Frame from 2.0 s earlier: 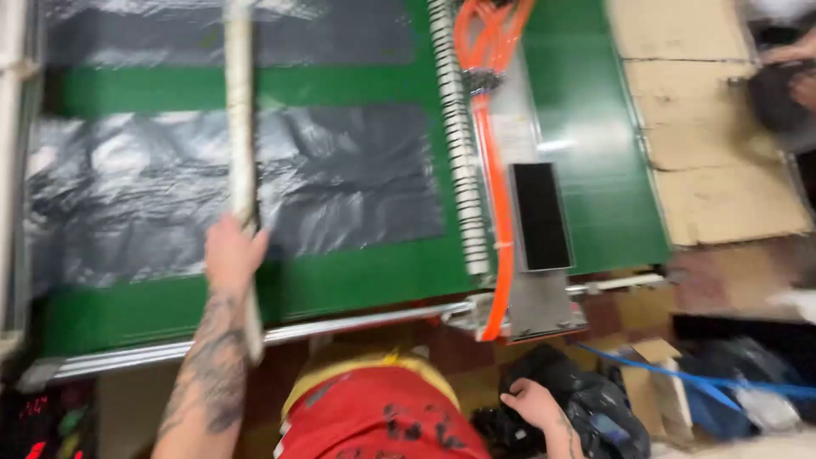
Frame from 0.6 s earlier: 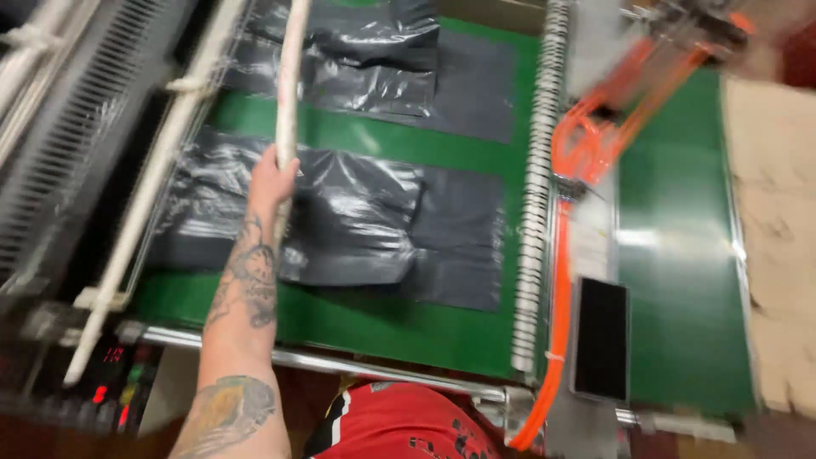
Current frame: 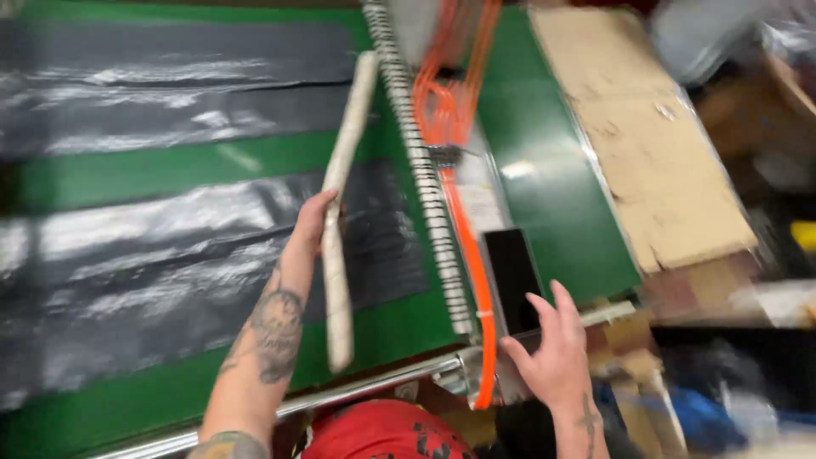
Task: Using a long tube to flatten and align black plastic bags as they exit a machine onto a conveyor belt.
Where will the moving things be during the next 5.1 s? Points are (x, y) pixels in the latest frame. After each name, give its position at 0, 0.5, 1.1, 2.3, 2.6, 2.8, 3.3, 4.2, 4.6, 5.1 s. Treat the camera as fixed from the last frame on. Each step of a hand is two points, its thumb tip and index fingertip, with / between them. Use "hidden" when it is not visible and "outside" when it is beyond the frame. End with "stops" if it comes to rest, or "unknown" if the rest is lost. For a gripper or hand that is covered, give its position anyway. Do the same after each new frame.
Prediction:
long bent white tube: (334, 198) (128, 334) (41, 330) (327, 237) (173, 315) (63, 424) (69, 281) (237, 232) (95, 271) (235, 185)
left hand: (333, 195)/(342, 202) (194, 404)/(165, 401) (87, 345)/(39, 344) (324, 231)/(338, 248) (168, 326)/(194, 314) (99, 446)/(98, 411) (112, 385)/(111, 355) (189, 378)/(177, 367) (186, 374)/(174, 365) (188, 375)/(181, 369)
right hand: (508, 339)/(533, 296) (512, 395)/(522, 386) (547, 381)/(548, 368) unknown

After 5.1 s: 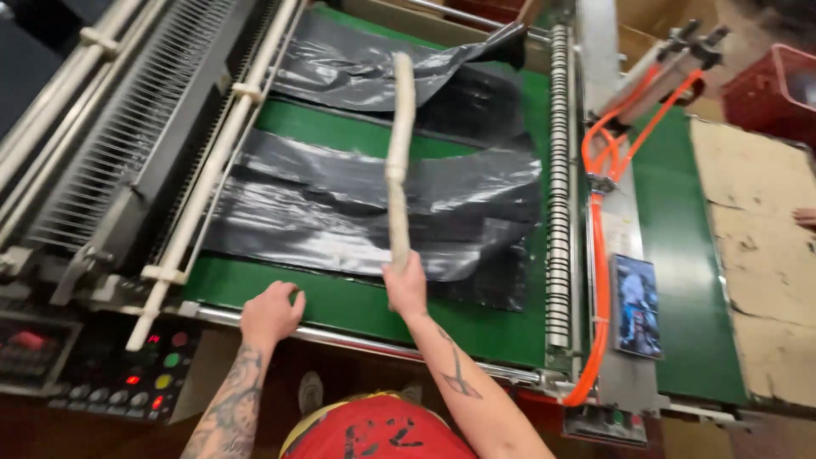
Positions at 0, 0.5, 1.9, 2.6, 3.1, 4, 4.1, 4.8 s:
long bent white tube: (396, 166) (476, 200) (499, 195) (347, 152) (295, 139) (434, 161) (407, 148) (318, 124)
left hand: (304, 296)/(296, 292) (288, 297)/(297, 297) (284, 296)/(286, 305) (298, 296)/(304, 298) (293, 290)/(282, 263) (291, 293)/(289, 273) (292, 291)/(288, 272) (302, 284)/(268, 258)
right hand: (383, 267)/(401, 251) (447, 291)/(461, 282) (467, 280)/(491, 274) (379, 281)/(394, 271) (329, 264)/(341, 251) (428, 260)/(437, 255) (406, 260)/(416, 252) (330, 235)/(343, 223)

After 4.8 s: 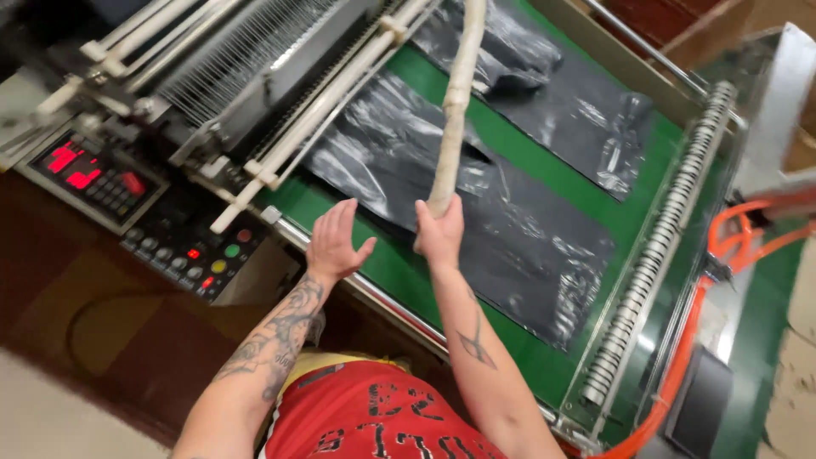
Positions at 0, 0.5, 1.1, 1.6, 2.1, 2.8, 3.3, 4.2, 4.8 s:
long bent white tube: (458, 92) (595, 233) (482, 142) (462, 85) (588, 225) (425, 144) (412, 55) (566, 187) (382, 26)
left hand: (376, 237)/(355, 200) (371, 235)/(359, 205) (375, 234)/(361, 213) (372, 234)/(360, 220) (362, 232)/(352, 228) (429, 179)/(421, 175) (400, 96)/(384, 74) (575, 189)/(571, 189) (370, 81)/(362, 39)
right hand: (420, 203)/(435, 197) (535, 282)/(542, 291) (452, 258)/(469, 241) (424, 206)/(436, 194) (519, 282)/(541, 287) (445, 354)/(461, 331) (459, 350)/(465, 363) (464, 354)/(469, 372) (474, 350)/(475, 362)

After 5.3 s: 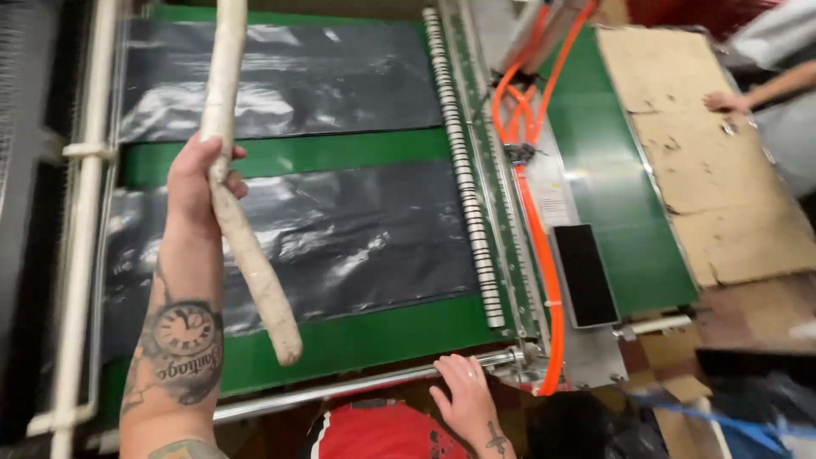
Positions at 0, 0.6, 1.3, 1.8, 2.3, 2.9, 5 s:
long bent white tube: (218, 159) (254, 240) (260, 324) (148, 284) (356, 186) (351, 193) (355, 183)
left hand: (216, 142)/(224, 137) (267, 252)/(239, 218) (285, 361)/(248, 349) (178, 300)/(144, 286) (367, 191)/(347, 174) (353, 189)/(354, 189) (362, 180)/(360, 181)
right hand: (433, 386)/(434, 363) (447, 388)/(448, 373) (484, 434)/(493, 426) (557, 345)/(584, 296) (568, 373)/(605, 346) (606, 399)/(622, 379) (516, 428)/(499, 429)

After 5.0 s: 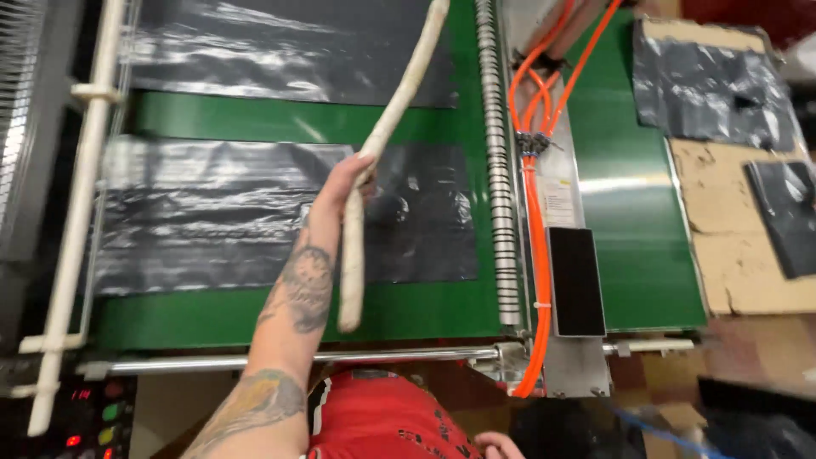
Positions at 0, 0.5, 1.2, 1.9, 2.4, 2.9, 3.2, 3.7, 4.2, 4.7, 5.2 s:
long bent white tube: (365, 163) (187, 274) (327, 148) (237, 264) (128, 209) (338, 158) (366, 186) (185, 276) (126, 168) (392, 167) (266, 211)
left hand: (372, 161)/(370, 162) (214, 319)/(179, 298) (333, 158)/(325, 144) (247, 305)/(221, 278) (165, 252)/(118, 234) (334, 171)/(331, 155) (367, 179)/(371, 168) (210, 318)/(174, 297) (155, 203)/(114, 182) (397, 163)/(388, 151) (280, 222)/(266, 197)
right hand: (492, 431)/(474, 429) (386, 327)/(387, 315) (390, 307)/(402, 287) (397, 291)/(413, 270) (400, 294)/(415, 276) (404, 298)/(414, 288) (396, 297)/(405, 299) (397, 288)/(409, 279) (405, 327)/(416, 323) (397, 335)/(411, 335) (397, 327)/(409, 328)

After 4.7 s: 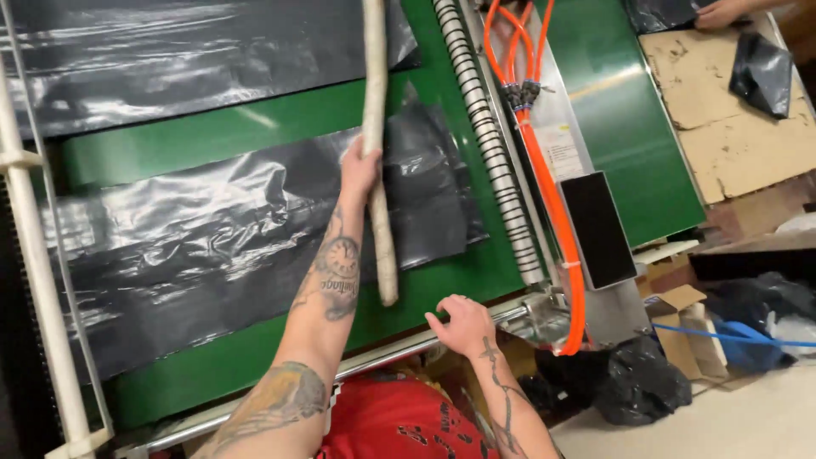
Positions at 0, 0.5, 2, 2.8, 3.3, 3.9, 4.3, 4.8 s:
long bent white tube: (372, 147) (261, 237) (317, 187) (119, 240) (379, 139) (260, 288) (114, 312) (314, 138)
left hand: (378, 142)/(362, 131) (280, 245)/(254, 222) (328, 185)/(312, 168) (158, 255)/(98, 245) (389, 138)/(368, 121) (273, 317)/(248, 290) (153, 335)/(108, 324) (326, 147)/(313, 132)
right hand: (428, 316)/(441, 311) (426, 310)/(436, 306) (429, 310)/(441, 312) (433, 310)/(443, 316) (431, 309)/(442, 310) (425, 303)/(431, 288) (409, 293)/(415, 260) (424, 300)/(432, 291)

